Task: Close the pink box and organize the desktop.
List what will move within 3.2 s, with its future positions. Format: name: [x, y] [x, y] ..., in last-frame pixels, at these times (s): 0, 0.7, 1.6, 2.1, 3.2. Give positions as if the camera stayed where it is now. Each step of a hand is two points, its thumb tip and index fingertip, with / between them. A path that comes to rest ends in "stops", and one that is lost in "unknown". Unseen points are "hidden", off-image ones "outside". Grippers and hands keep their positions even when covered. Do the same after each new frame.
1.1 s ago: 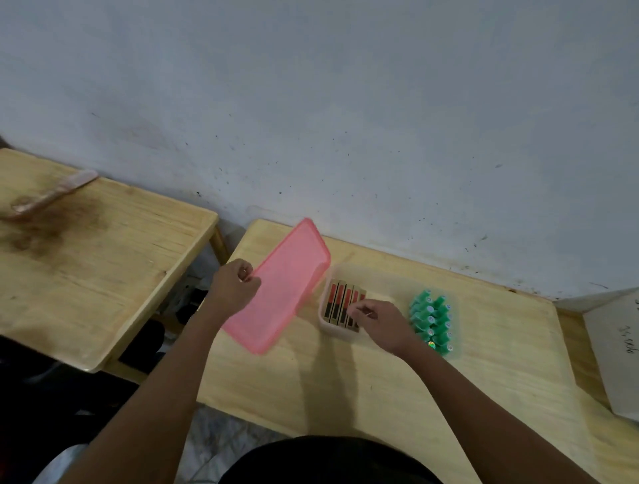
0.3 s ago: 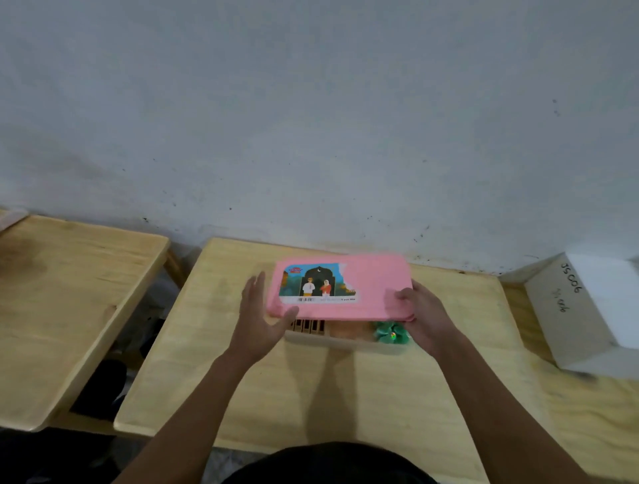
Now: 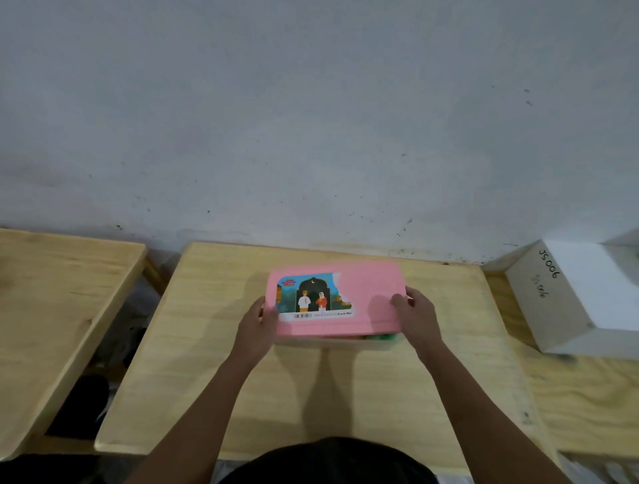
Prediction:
pink lid with picture sticker: [336, 298] [337, 306] [335, 306] [332, 307] [341, 279]
clear plastic box with small items inside: [337, 337] [337, 337] [337, 337] [337, 337] [343, 295]
left hand: [273, 306]/[282, 300] [279, 308]/[278, 302] [304, 297]/[291, 271] [306, 294]/[292, 271] [288, 265]/[295, 274]
right hand: [398, 298]/[393, 291] [405, 306]/[404, 303] [370, 288]/[381, 273] [369, 290]/[381, 276] [391, 276]/[388, 275]

